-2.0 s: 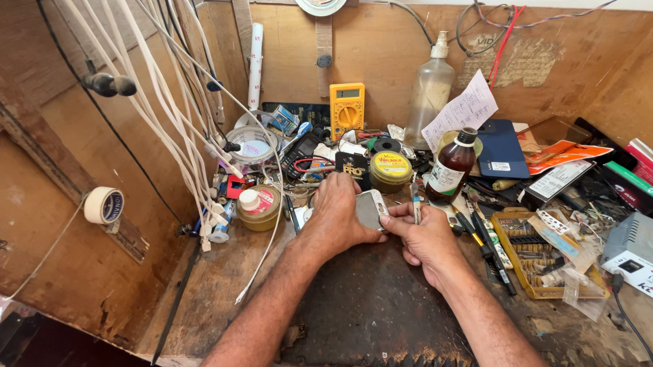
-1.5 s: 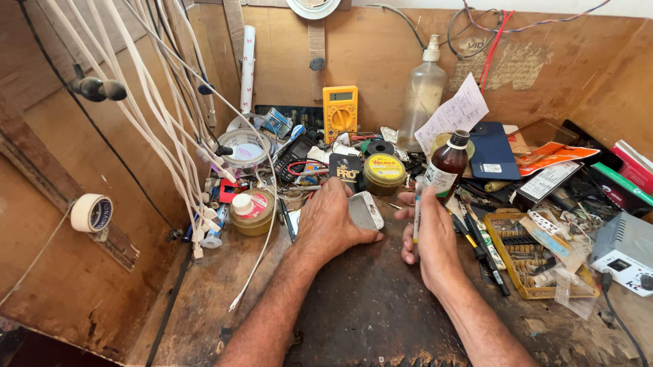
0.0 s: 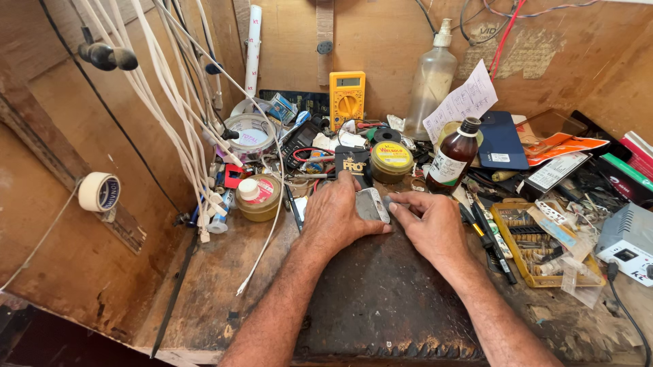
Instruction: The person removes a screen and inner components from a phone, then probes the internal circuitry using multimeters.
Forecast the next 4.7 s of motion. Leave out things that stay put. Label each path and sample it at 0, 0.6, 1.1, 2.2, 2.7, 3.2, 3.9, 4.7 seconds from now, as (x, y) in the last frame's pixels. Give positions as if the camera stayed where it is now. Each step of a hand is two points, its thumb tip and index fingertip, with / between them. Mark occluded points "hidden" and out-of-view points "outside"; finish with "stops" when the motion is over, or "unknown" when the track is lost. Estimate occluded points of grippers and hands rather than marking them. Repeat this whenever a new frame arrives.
small white and blue blade cutter: (391, 205) (394, 207) (398, 216) (402, 217) (397, 215) (394, 214) (397, 217) (409, 222)
right hand: (393, 209)/(393, 196) (393, 212)/(393, 199) (395, 215)/(394, 203) (399, 215)/(395, 203) (394, 216)/(395, 203) (395, 218)/(396, 207) stops

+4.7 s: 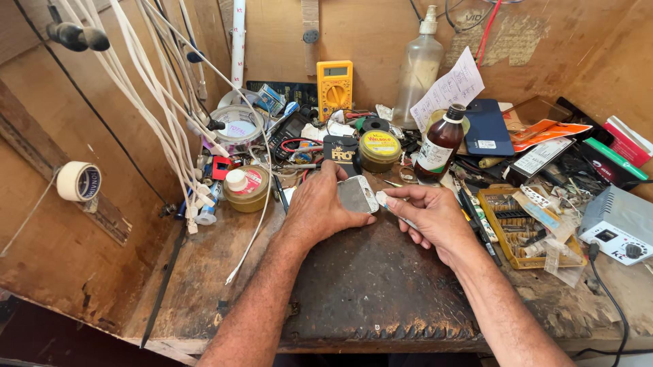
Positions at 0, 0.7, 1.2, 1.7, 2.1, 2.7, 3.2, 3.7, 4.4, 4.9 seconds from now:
small white and blue blade cutter: (396, 209) (384, 205) (383, 205) (385, 212) (385, 207) (388, 207) (392, 211) (388, 206) stops
right hand: (389, 204)/(384, 196) (384, 207)/(383, 196) (384, 208)/(385, 196) (383, 211)/(383, 198) (385, 208)/(382, 201) (385, 208)/(383, 197) (387, 206)/(382, 199) (390, 206)/(394, 204) stops

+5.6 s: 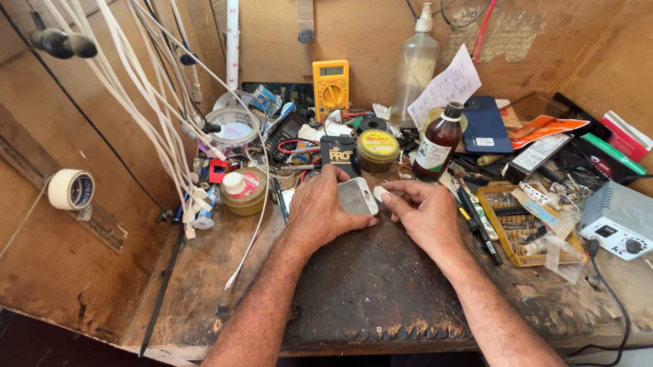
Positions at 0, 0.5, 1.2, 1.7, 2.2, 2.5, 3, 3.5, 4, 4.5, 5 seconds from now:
small white and blue blade cutter: (386, 198) (383, 197) (383, 196) (380, 195) (382, 195) (382, 198) (383, 200) (383, 202) (383, 204) (384, 206) (392, 210)
right hand: (385, 199)/(386, 187) (383, 198)/(382, 186) (382, 197)/(382, 185) (382, 196)/(381, 184) (381, 197)/(380, 185) (384, 201)/(381, 191) (383, 202)/(380, 191) (383, 206)/(382, 195) stops

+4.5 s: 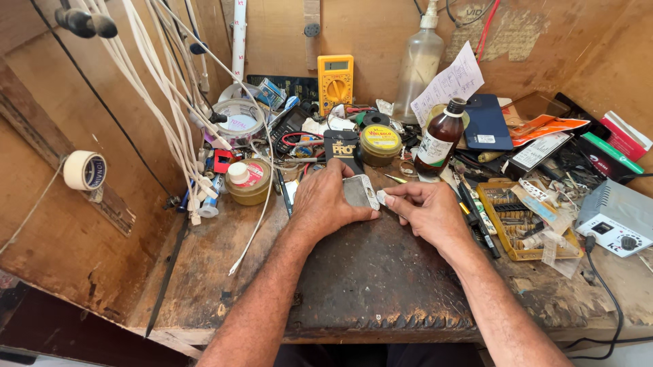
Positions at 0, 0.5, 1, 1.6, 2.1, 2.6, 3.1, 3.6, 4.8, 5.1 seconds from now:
white smartphone with cracked screen: (355, 194) (355, 193) (356, 193) (354, 193) (356, 191) (356, 191) (357, 192) (356, 192) (344, 168) (338, 176)
small white and blue blade cutter: (387, 201) (395, 204) (396, 205) (389, 198) (388, 200) (389, 202) (392, 203) (391, 202) (402, 190) (401, 188)
left hand: (376, 217)/(346, 177) (373, 219)/(347, 177) (374, 219)/(347, 176) (374, 217)/(346, 175) (375, 213)/(346, 172) (376, 215)/(347, 174) (377, 216)/(348, 176) (376, 216)/(348, 175) (366, 182)/(325, 147) (336, 154)/(331, 143)
right hand: (387, 202)/(384, 195) (390, 200)/(385, 191) (391, 199)/(386, 192) (386, 200)/(391, 192) (386, 191)/(390, 187) (387, 192)/(387, 189) (389, 193)/(387, 192) (390, 193)/(387, 191) (407, 176)/(405, 181) (405, 175)/(402, 182)

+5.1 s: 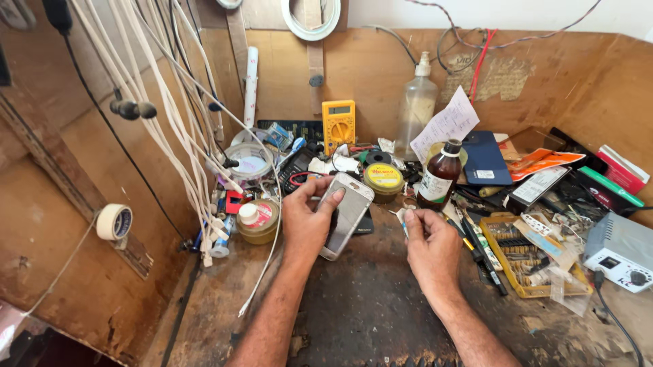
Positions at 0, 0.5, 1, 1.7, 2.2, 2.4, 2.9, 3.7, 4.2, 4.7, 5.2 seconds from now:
white smartphone with cracked screen: (343, 214) (371, 223) (373, 229) (374, 231) (368, 208) (364, 215) (338, 200) (350, 209) (363, 208) (352, 220) (350, 220)
small white and blue blade cutter: (404, 225) (404, 228) (406, 228) (407, 228) (412, 240) (398, 245) (401, 236) (393, 237) stops
left hand: (340, 193)/(335, 183) (359, 198)/(352, 180) (342, 187)/(357, 188) (347, 196)/(354, 196) (320, 178)/(350, 182) (354, 195)/(344, 181) (315, 195)/(307, 184) (334, 196)/(331, 182) (348, 206)/(347, 180) (364, 222)/(355, 193) (363, 222)/(353, 194)
right hand: (407, 212)/(405, 219) (382, 223)/(379, 229) (385, 222)/(380, 231) (385, 223)/(381, 232) (390, 227)/(395, 212) (388, 237)/(387, 216) (370, 239)/(393, 235) (398, 212)/(404, 198) (404, 210)/(403, 206) (391, 223)/(394, 203) (385, 230)/(390, 209)

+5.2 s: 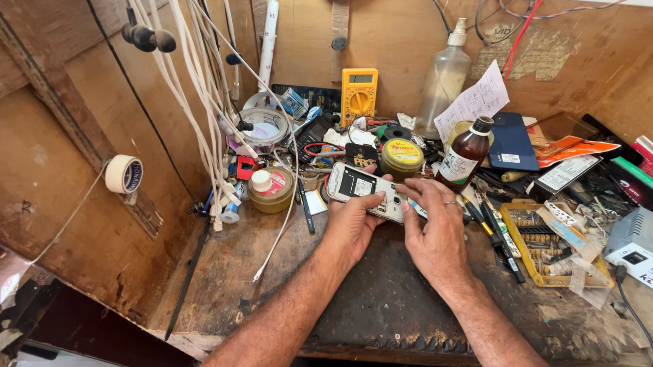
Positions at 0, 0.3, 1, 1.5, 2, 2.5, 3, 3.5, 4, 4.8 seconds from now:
white smartphone with cracked screen: (367, 193) (368, 191) (363, 185) (332, 201) (377, 208) (389, 216) (393, 218) (393, 189) (387, 193) (332, 225)
left hand: (381, 196)/(372, 166) (382, 197)/(375, 168) (377, 188)/(363, 167) (327, 184)/(330, 181) (373, 188)/(374, 186) (365, 180)/(370, 183) (383, 175)/(384, 181) (359, 158)/(363, 160) (363, 179)/(359, 168) (315, 188)/(313, 186)
right hand: (405, 205)/(412, 184) (390, 210)/(400, 187) (430, 190)/(441, 182) (372, 220)/(385, 188) (389, 201)/(388, 199) (403, 190)/(395, 192) (403, 193)/(396, 193) (405, 196)/(405, 189) (423, 186)/(415, 182) (373, 178)/(368, 158)

